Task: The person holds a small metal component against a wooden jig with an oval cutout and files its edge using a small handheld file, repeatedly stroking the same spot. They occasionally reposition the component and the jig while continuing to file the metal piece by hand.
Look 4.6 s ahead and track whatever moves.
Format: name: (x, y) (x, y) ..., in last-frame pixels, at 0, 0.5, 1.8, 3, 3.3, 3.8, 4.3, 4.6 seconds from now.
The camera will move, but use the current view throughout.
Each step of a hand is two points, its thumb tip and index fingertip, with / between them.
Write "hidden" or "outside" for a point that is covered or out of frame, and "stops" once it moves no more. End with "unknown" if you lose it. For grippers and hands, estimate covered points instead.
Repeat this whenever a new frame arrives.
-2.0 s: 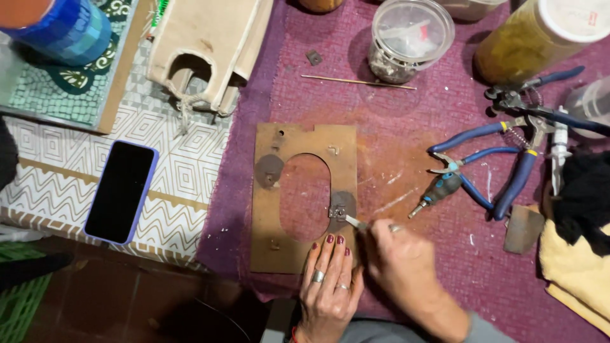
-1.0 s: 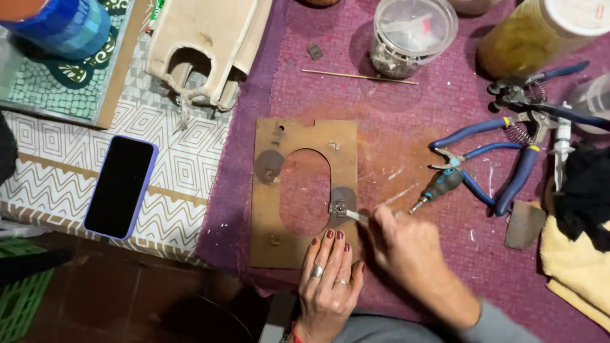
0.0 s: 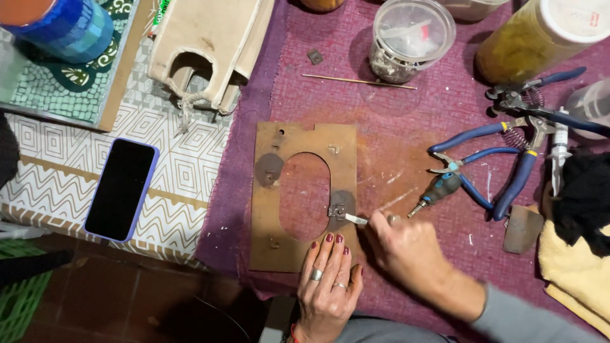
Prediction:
right hand: (374, 227)/(382, 224) (360, 233)/(379, 238) (360, 233)/(376, 240) (375, 230)/(370, 204) (373, 235)/(364, 216) (363, 232)/(373, 239) (365, 228)/(365, 225) (368, 233)/(365, 219)

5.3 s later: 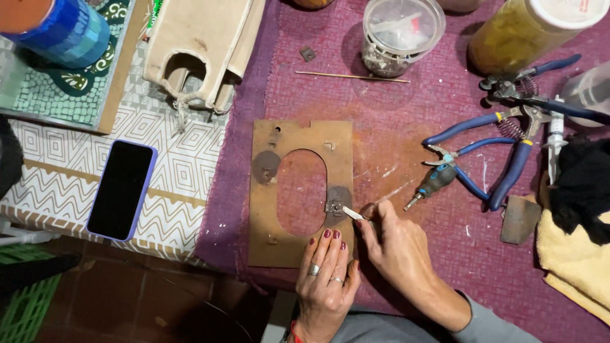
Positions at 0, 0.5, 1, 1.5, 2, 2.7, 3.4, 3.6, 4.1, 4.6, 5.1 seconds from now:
small flat metal file: (355, 215) (354, 213) (355, 209) (353, 205) (349, 210) (349, 202) (349, 198) (349, 202) (350, 207) (350, 211) (348, 214)
right hand: (363, 223)/(373, 215) (365, 221)/(372, 216) (366, 209)/(370, 207) (366, 212)/(372, 200) (357, 217)/(372, 211) (370, 206)/(364, 188) (364, 196)/(370, 178) (363, 202)/(373, 186) (355, 208)/(379, 212) (354, 213)/(381, 220) (353, 219)/(378, 236)

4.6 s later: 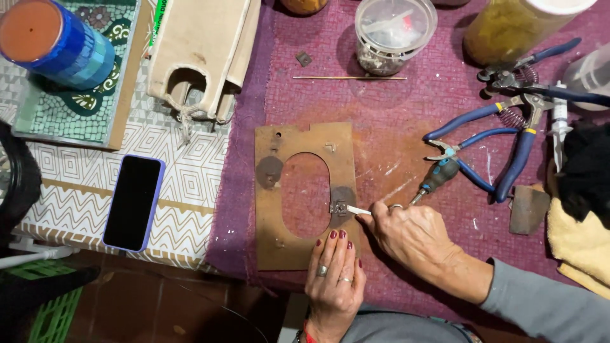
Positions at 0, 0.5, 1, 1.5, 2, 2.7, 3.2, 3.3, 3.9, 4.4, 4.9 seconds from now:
small flat metal file: (360, 212) (359, 215) (359, 216) (364, 209) (349, 185) (370, 200) (362, 206) (361, 206) (358, 204) (356, 204) (365, 216)
right hand: (364, 214)/(392, 220) (364, 219)/(390, 235) (362, 221)/(387, 244) (371, 212)/(390, 215) (364, 179)/(367, 176) (385, 210)/(399, 214) (379, 213)/(379, 208) (379, 213)/(382, 209) (369, 205)/(377, 193) (379, 204)/(379, 197) (377, 222)/(386, 215)

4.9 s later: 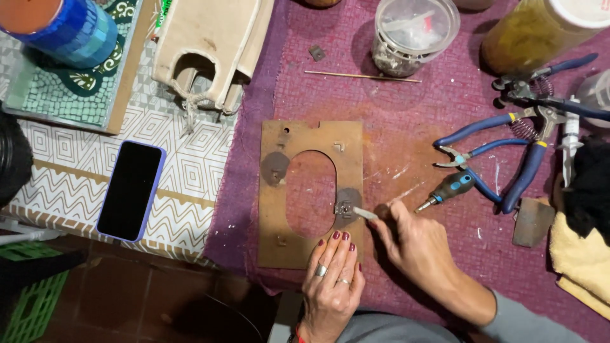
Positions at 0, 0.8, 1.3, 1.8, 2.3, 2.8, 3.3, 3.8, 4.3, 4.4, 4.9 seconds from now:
small flat metal file: (366, 214) (363, 216) (363, 215) (364, 217) (368, 223) (362, 220) (362, 218) (358, 219) (355, 220) (354, 220) (366, 226)
left hand: (356, 264)/(353, 246) (357, 266)/(354, 246) (356, 265)/(353, 249) (353, 264)/(353, 246) (354, 263)/(354, 246) (354, 264)/(354, 246) (354, 265)/(353, 248) (351, 262)/(351, 245) (350, 261)/(350, 250) (350, 261)/(350, 249) (335, 273)/(317, 238)
right hand: (378, 221)/(387, 215) (374, 225)/(382, 225) (387, 219)/(387, 209) (372, 228)/(390, 236) (380, 235)/(392, 235) (370, 230)/(381, 224) (371, 227)/(389, 227) (382, 226)/(377, 209) (371, 237)/(378, 236) (366, 238)/(380, 240) (373, 241)/(383, 225)

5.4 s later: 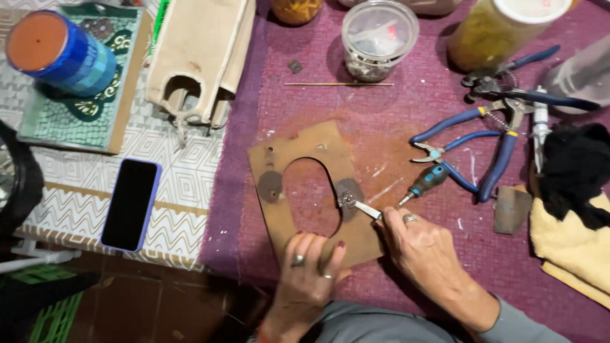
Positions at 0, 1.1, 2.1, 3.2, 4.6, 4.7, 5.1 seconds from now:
left hand: (351, 267)/(340, 244) (370, 263)/(368, 247) stops
right hand: (383, 227)/(391, 220) (385, 228)/(400, 239) (385, 245)/(378, 217) (384, 240)/(378, 217) (384, 232)/(379, 211) (384, 231)/(379, 210) (384, 232)/(381, 205)

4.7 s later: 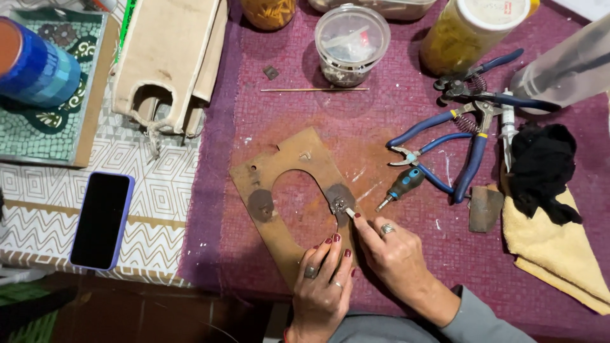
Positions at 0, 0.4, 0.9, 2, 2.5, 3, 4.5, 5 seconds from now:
wooden jig with oval cutout: (302, 210) (302, 210) (302, 210) (307, 208) (306, 202) (296, 200) stops
small flat metal file: (352, 213) (350, 215) (352, 214) (372, 226) (362, 251) (356, 228) (336, 218) (336, 221)
left hand: (351, 272)/(349, 254) (348, 269)/(346, 256) (350, 270)/(347, 254) (343, 268)/(346, 256) (302, 274)/(309, 265) (275, 275)/(298, 252) (334, 273)/(329, 255) (333, 273)/(331, 256)
right hand: (365, 235)/(359, 215) (365, 236)/(361, 210) (369, 232)/(372, 224) (387, 240)/(372, 234) (378, 265)/(363, 270) (376, 240)/(362, 223) (353, 224)/(348, 218) (350, 225)/(351, 231)

